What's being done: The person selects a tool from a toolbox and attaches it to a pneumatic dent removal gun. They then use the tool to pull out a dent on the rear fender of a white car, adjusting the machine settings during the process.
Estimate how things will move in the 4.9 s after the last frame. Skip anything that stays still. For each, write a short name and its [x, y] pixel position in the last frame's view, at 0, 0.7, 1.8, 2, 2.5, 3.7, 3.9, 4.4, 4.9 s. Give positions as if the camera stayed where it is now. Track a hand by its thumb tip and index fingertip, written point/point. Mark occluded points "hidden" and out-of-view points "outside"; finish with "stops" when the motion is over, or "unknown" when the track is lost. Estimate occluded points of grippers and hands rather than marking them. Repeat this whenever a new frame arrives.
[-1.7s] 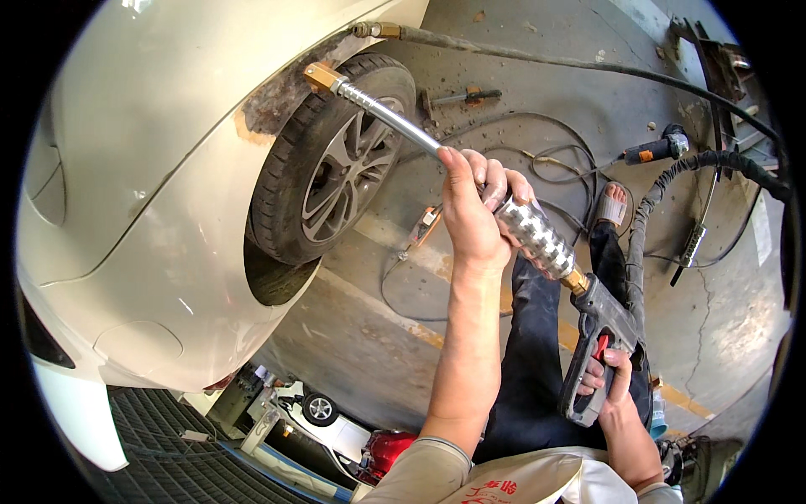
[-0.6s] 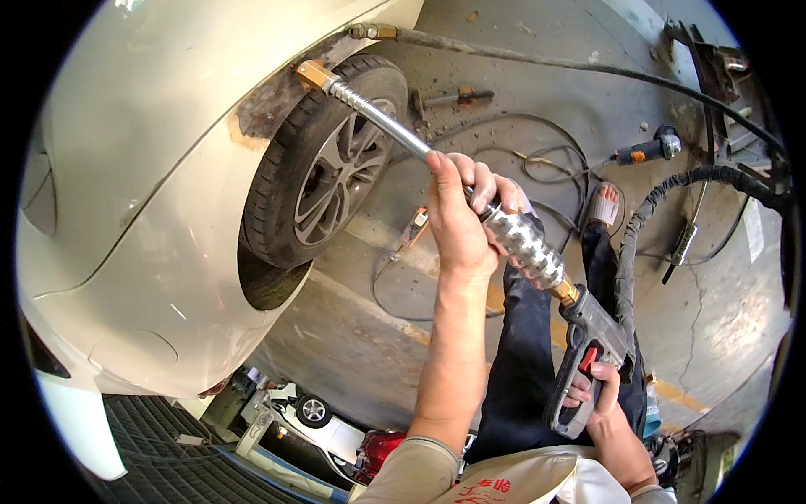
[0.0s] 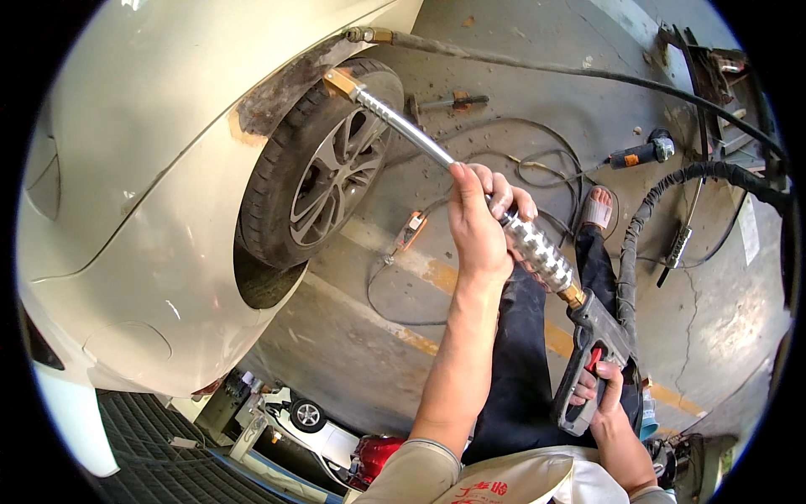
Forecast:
slide-hammer dent puller gun: [521, 234] [495, 245] [482, 328] [472, 329] [459, 324] [483, 338] stops
left hand: [448, 167]/[487, 190] [431, 167]/[458, 208] [458, 294]/[455, 289] [455, 297]/[450, 291] [434, 312]/[419, 304] [461, 317]/[454, 309] [463, 318]/[457, 311] [468, 320]/[467, 316] [468, 327]/[463, 321]

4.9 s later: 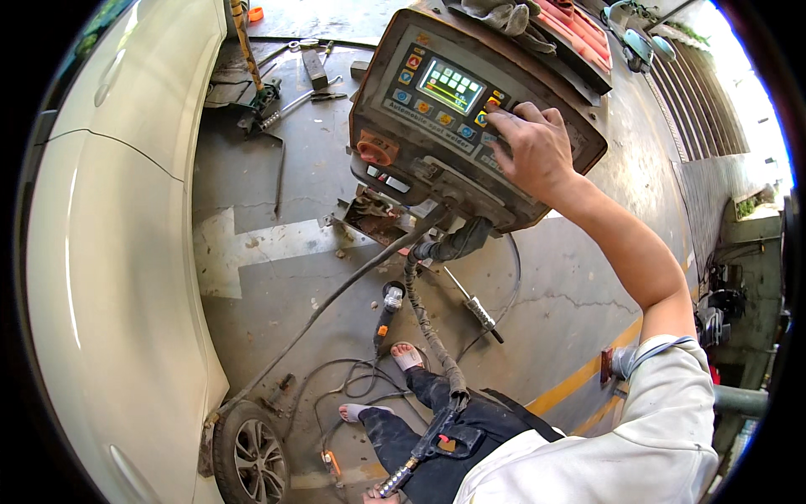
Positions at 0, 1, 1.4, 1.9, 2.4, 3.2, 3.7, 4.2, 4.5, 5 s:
slide-hammer dent puller gun: [390, 486] [400, 485] [406, 484] [354, 466] [315, 448] [315, 456] [295, 462] [311, 457] [308, 463] [295, 466]
left hand: [373, 491]/[370, 490] [378, 493]/[381, 491] [385, 491]/[390, 489] [308, 464]/[326, 472] [264, 437]/[284, 446] [266, 447]/[285, 455] [264, 446]/[283, 454] [262, 446]/[281, 456] [259, 451]/[280, 463] [227, 455]/[244, 452]
right hand: [501, 144]/[496, 119] [475, 167]/[471, 131] [479, 191]/[476, 156] [436, 426]/[428, 439] [408, 449]/[404, 457] [409, 461]/[405, 470] unknown

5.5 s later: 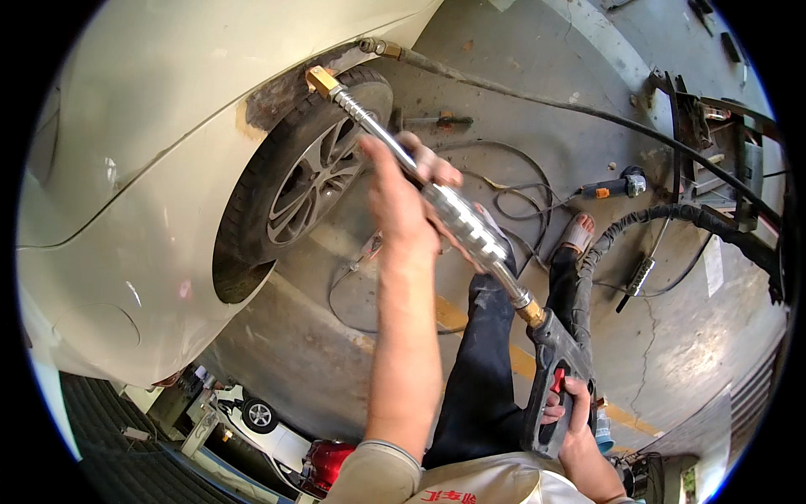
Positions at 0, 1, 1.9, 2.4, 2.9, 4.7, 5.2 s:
slide-hammer dent puller gun: [479, 247] [485, 255] [475, 250] [471, 253] [473, 253] [469, 254] [469, 262]
left hand: [360, 138]/[414, 148] [442, 158]/[434, 205] [428, 147]/[423, 193] [423, 151]/[422, 195] [361, 122]/[405, 132] [404, 151]/[407, 199] [418, 173]/[439, 209]
right hand: [570, 382]/[555, 384] [574, 381]/[559, 383] [568, 380]/[554, 384] [563, 388]/[543, 395] [561, 383]/[546, 390] [562, 380]/[548, 386] [560, 393]/[540, 401]

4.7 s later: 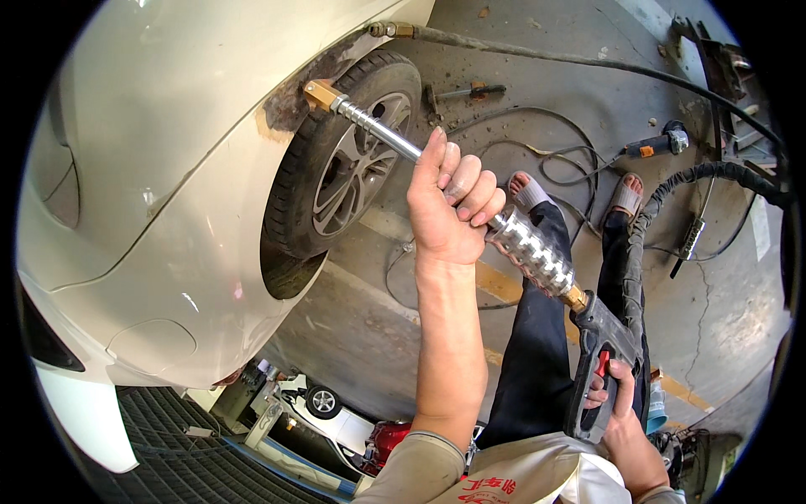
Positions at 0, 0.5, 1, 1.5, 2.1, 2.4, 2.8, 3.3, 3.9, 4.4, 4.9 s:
slide-hammer dent puller gun: [513, 234] [514, 243] [536, 261] [515, 252] [515, 250] [514, 252] [516, 251] [518, 238] [519, 243] [522, 244] [522, 236]
left hand: [429, 134]/[440, 184] [446, 157]/[474, 192] [489, 179]/[522, 202] [436, 172]/[475, 209] [437, 169]/[477, 205] [436, 169]/[477, 207] [440, 167]/[480, 206] [369, 138]/[423, 152] [416, 188]/[478, 201] [441, 163]/[465, 201] [433, 143]/[454, 191]
right hand: [614, 361]/[600, 368] [612, 375]/[592, 384] [622, 370]/[608, 374] [614, 369]/[598, 373] [616, 368]/[598, 371] [615, 371]/[594, 373] [616, 371]/[597, 377] [623, 367]/[601, 377] [621, 363]/[603, 366] stops

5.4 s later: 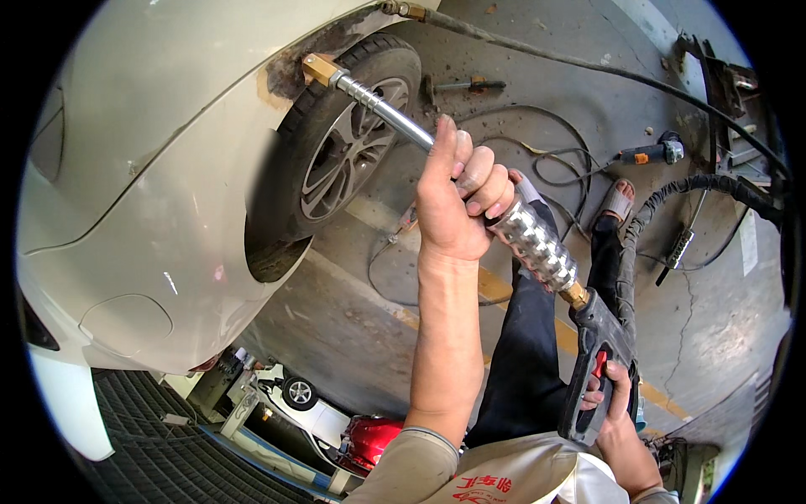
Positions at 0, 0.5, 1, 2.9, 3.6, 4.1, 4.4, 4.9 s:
left hand: [434, 122]/[453, 174] [435, 121]/[454, 173] [386, 107]/[445, 109] unknown

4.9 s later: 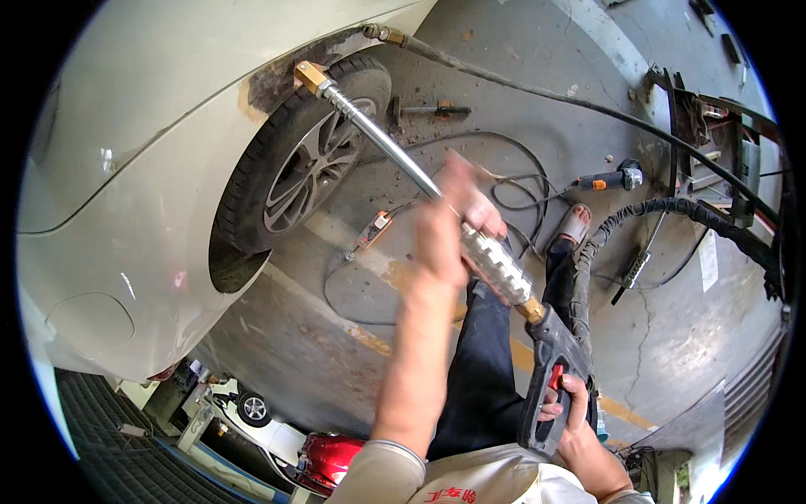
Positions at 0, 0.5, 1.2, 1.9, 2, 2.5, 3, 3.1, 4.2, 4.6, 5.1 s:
slide-hammer dent puller gun: [480, 249] [475, 252] [470, 263] [469, 262] [469, 262] [470, 260] [478, 265] [477, 264] [475, 262] [468, 255] [467, 262]
left hand: [423, 151]/[461, 170] [429, 170]/[476, 187] [406, 167]/[410, 214] [402, 163]/[404, 214] unknown

